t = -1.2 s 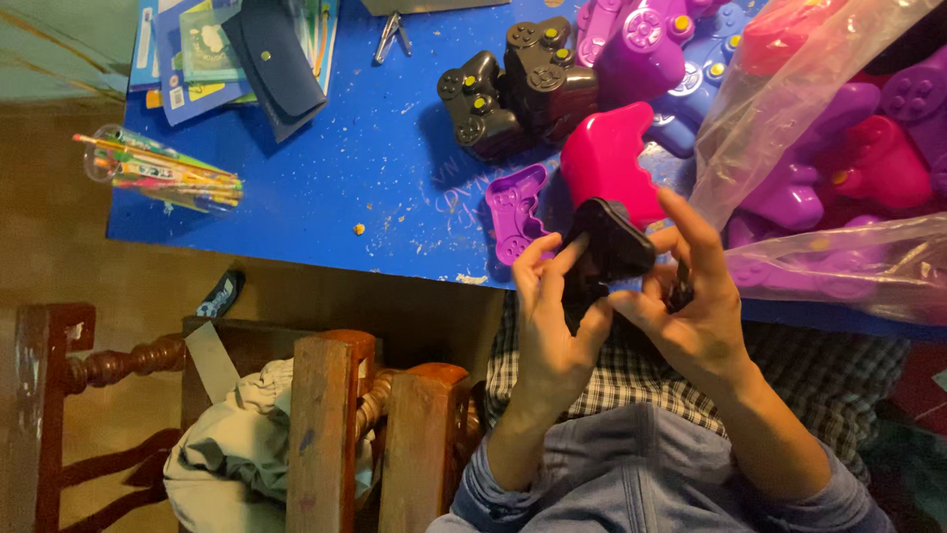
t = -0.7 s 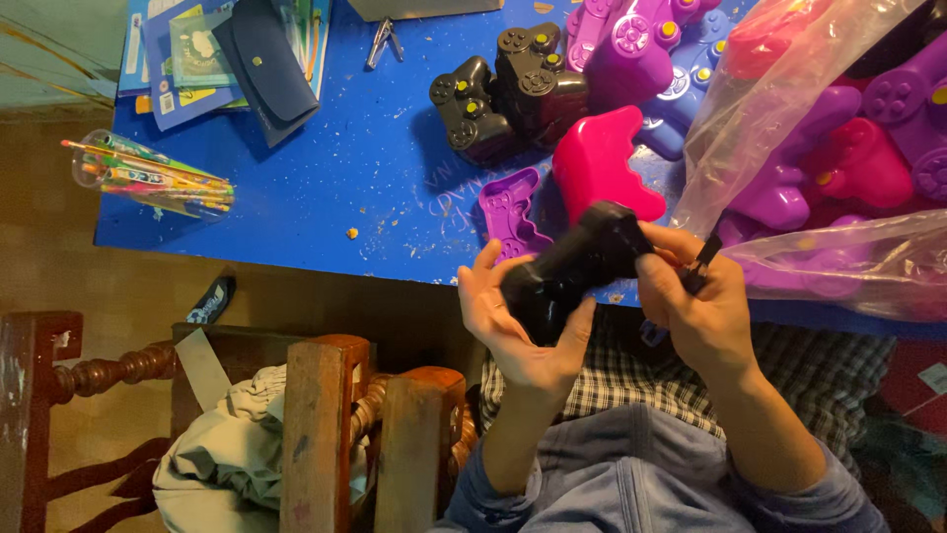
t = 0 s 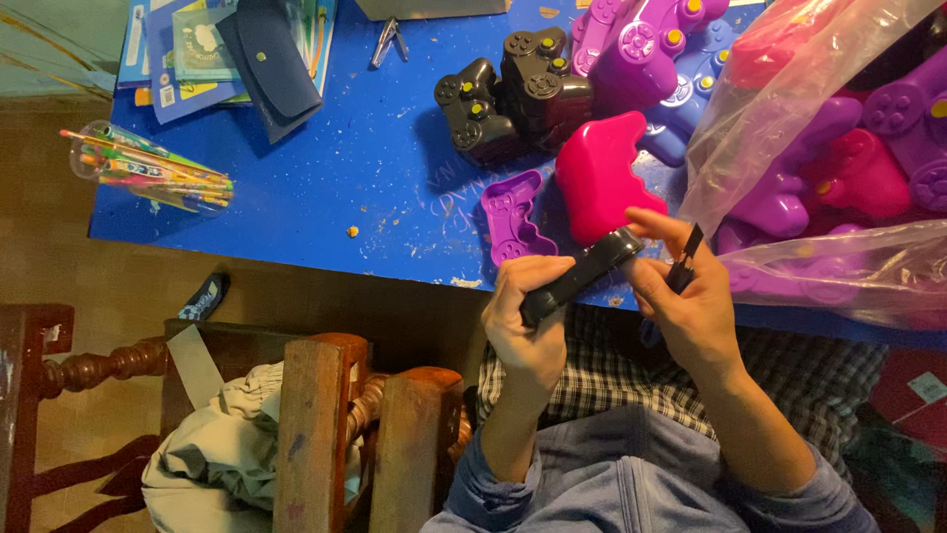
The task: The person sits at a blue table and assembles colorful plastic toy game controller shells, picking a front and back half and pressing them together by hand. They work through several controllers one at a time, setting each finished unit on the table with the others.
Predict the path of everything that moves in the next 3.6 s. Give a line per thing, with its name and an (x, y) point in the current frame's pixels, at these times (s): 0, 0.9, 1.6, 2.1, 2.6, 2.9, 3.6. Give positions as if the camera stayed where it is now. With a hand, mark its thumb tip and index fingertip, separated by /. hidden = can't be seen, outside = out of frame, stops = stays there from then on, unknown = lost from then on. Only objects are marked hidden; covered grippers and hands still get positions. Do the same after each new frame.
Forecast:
small utility knife: (679, 275) hidden (621, 318) (616, 313) (614, 305) (627, 281) (620, 289)
left hand: (562, 291)/(562, 269) (580, 311)/(570, 300) (580, 318)/(566, 316) (570, 307)/(563, 314) (573, 299)/(561, 300) (573, 301)/(568, 298) (568, 295)/(563, 298)
right hand: (636, 264)/(636, 215) (616, 280)/(613, 217) (604, 319)/(618, 226) (596, 314)/(614, 227) (593, 303)/(613, 220) (604, 281)/(609, 218) (596, 291)/(606, 221)

